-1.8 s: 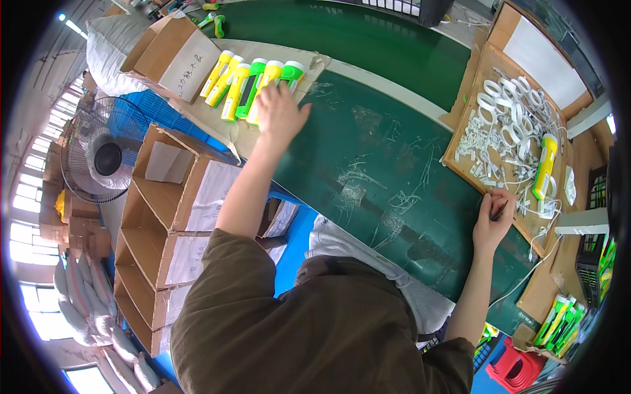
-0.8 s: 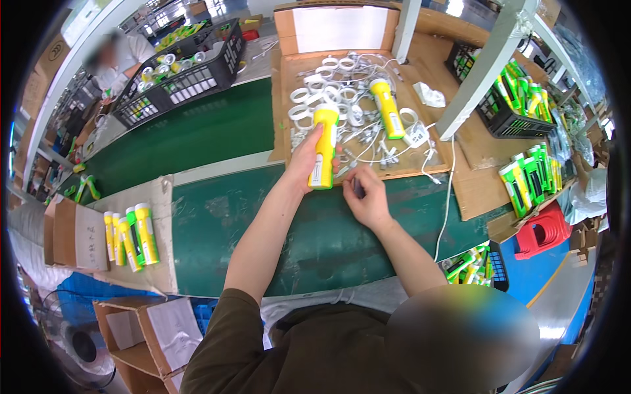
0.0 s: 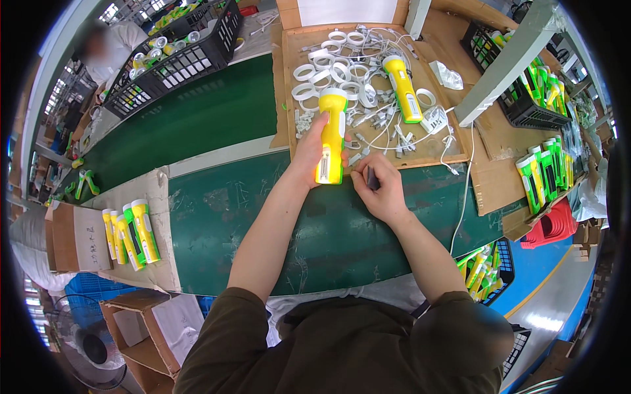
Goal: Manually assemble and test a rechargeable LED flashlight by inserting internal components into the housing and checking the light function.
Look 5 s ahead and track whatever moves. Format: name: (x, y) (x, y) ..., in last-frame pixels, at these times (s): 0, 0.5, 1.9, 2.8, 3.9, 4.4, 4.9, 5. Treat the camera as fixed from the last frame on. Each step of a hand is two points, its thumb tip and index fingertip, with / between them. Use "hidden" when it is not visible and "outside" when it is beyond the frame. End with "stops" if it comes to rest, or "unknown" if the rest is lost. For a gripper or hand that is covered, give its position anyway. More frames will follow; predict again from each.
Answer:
yellow and green flashlight: (331, 138) (348, 136) (338, 139) stops
small black card: (372, 178) (366, 162) (359, 195) (384, 162) (375, 159) stops
white charging cable: (379, 147) (379, 146) (379, 146) (383, 131) (377, 144) (376, 140) stops
left hand: (323, 114)/(340, 124) (349, 125)/(357, 118) (334, 117)/(345, 110) (348, 125)/(356, 126) (326, 112)/(354, 120) (325, 110)/(353, 117) (322, 109)/(353, 131) (321, 108)/(353, 129)
right hand: (356, 176)/(365, 173) (361, 165)/(362, 162) (340, 206)/(360, 185) (361, 158)/(377, 163) (364, 160)/(367, 165) (363, 161)/(368, 160) stops

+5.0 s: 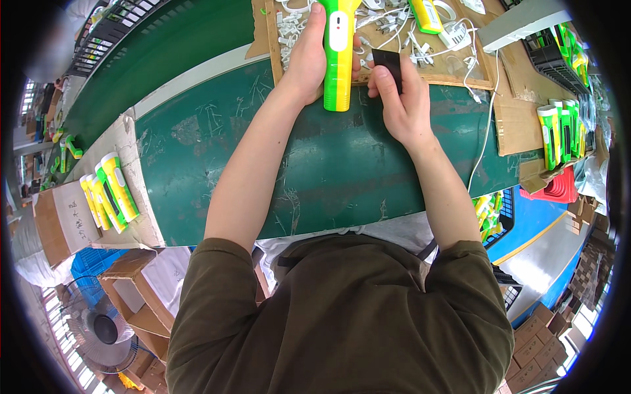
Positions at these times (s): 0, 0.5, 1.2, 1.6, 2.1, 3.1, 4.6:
yellow and green flashlight: (339, 47) (349, 51) (354, 58) (351, 56) (353, 57) (353, 57) (314, 38)
small black card: (388, 68) (412, 70) (397, 28) (395, 25) (394, 25) (394, 24) (398, 31)
white charging cable: (384, 44) (388, 50) hidden hidden hidden hidden (380, 19)
left hand: (311, 7)/(355, 33) (321, 7)/(362, 33) (322, 14)/(349, 24) (318, 12)/(353, 23) (319, 12)/(354, 22) (321, 11)/(359, 25) (274, 2)/(318, 4)
right hand: (374, 69)/(379, 69) (379, 62)/(393, 65) (382, 19)/(373, 22) (378, 19)/(374, 21) (379, 18)/(376, 21) (377, 18)/(375, 21) (381, 30)/(396, 29)

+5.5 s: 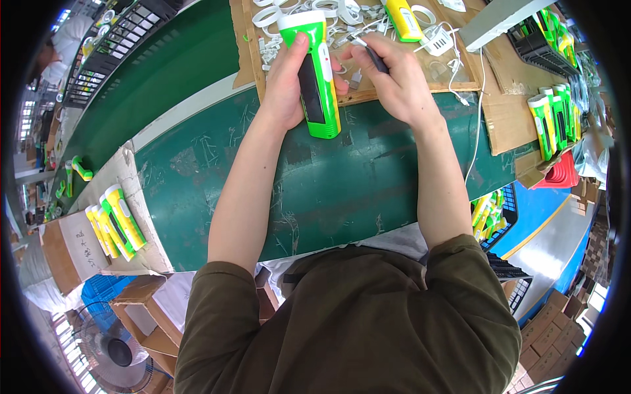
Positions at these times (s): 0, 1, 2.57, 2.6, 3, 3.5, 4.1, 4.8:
yellow and green flashlight: (314, 76) (329, 84) (329, 79) (328, 80) (398, 40) (531, 119) (535, 123) (537, 140)
small black card: (377, 59) (375, 70) (366, 69) (365, 69) (469, 97) (529, 127) (505, 169) (456, 228)
white charging cable: (371, 30) (381, 45) (360, 35) (361, 36) (371, 50) (386, 71) stops
left hand: (289, 35)/(332, 62) (317, 40)/(338, 50) (291, 23)/(314, 22) (302, 28)/(314, 23) (270, 38)/(299, 32) (295, 46)/(308, 37) (365, 308)/(375, 291) (302, 284)/(291, 295)
right hand: (356, 60)/(357, 53) (355, 69)/(357, 81) (334, 74)/(347, 65) (333, 76)/(342, 60) (389, 63)/(408, 65) (519, 130)/(534, 128) (524, 134)/(536, 134) (441, 261)/(457, 256)

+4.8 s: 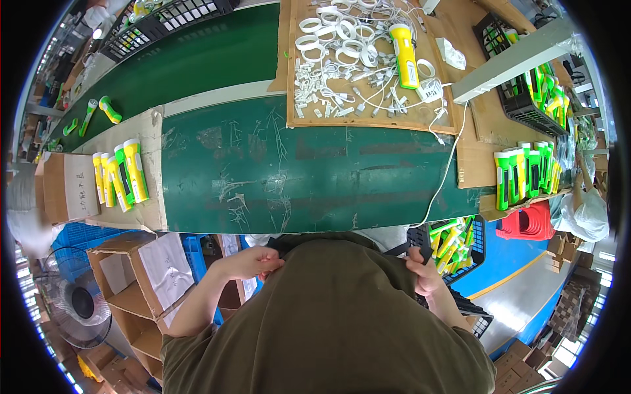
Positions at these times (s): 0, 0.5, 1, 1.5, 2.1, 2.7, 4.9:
small black card: (418, 241) hidden hidden hidden (417, 181) hidden hidden
left hand: (281, 263)/(269, 272) outside outside (300, 274)/(306, 264) (317, 235)/(317, 232) (463, 316)/(471, 292) (138, 105)/(127, 100)
right hand: (402, 266)/(417, 265) outside unknown

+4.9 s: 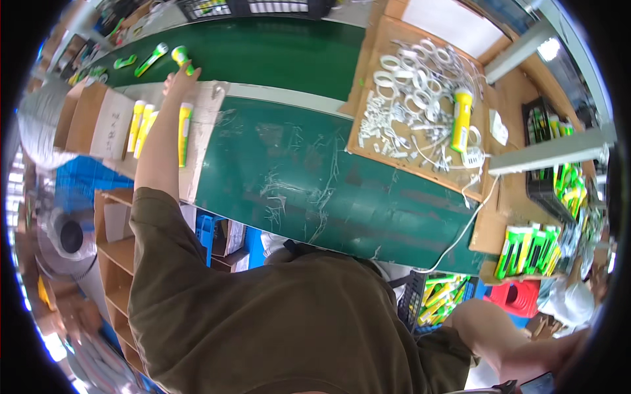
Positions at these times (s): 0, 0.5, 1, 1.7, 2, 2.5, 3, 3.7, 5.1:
yellow and green flashlight: (183, 60) (186, 58) (224, 38) (389, 132) (396, 128) (391, 131) (403, 140) (393, 129) (390, 124)
small black card: hidden hidden hidden hidden (433, 155) (422, 149) (411, 161) (390, 169) (433, 165)
white charging cable: (434, 164) (434, 164) (434, 164) (434, 164) (434, 164) (434, 164) (434, 164) (434, 164) (432, 146)
left hand: (196, 70)/(186, 60) (198, 64)/(191, 56) (209, 56)/(213, 44) (397, 114)/(398, 125) (398, 104)/(407, 118) (390, 104)/(397, 123) (410, 132)/(412, 123) (382, 100)/(400, 110) (393, 103)/(398, 119)

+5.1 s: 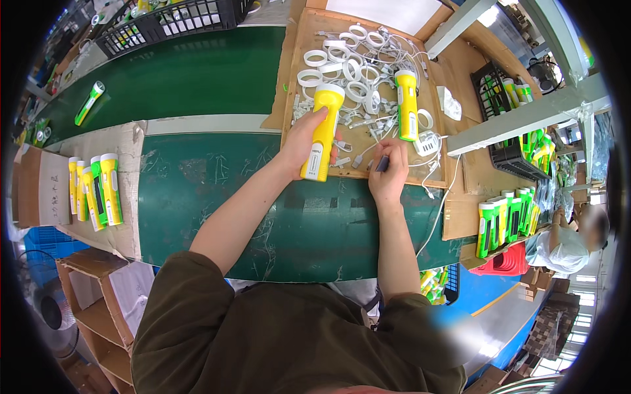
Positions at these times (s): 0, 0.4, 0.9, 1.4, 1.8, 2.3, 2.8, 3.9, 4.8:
yellow and green flashlight: (321, 133) (322, 135) (319, 135) (321, 136) (320, 132) (324, 132) (332, 133) (310, 234) (277, 242)
white charging cable: (378, 144) (382, 137) (387, 140) (386, 141) (388, 135) (385, 135) (380, 136) hidden hidden
left hand: (324, 108)/(333, 124) (322, 112)/(331, 122) (323, 111)/(336, 124) (322, 110)/(334, 126) (319, 110)/(331, 125) (316, 103)/(336, 126) (320, 104)/(344, 118) (307, 245)/(306, 211) (268, 237)/(276, 222)
right hand: (378, 154)/(382, 152) (373, 149)/(384, 159) (366, 150)/(380, 158) (364, 150)/(376, 157) (366, 148)/(377, 155) (370, 147)/(382, 153) (368, 145)/(379, 152) (389, 119)/(400, 116) (377, 155)/(385, 148)

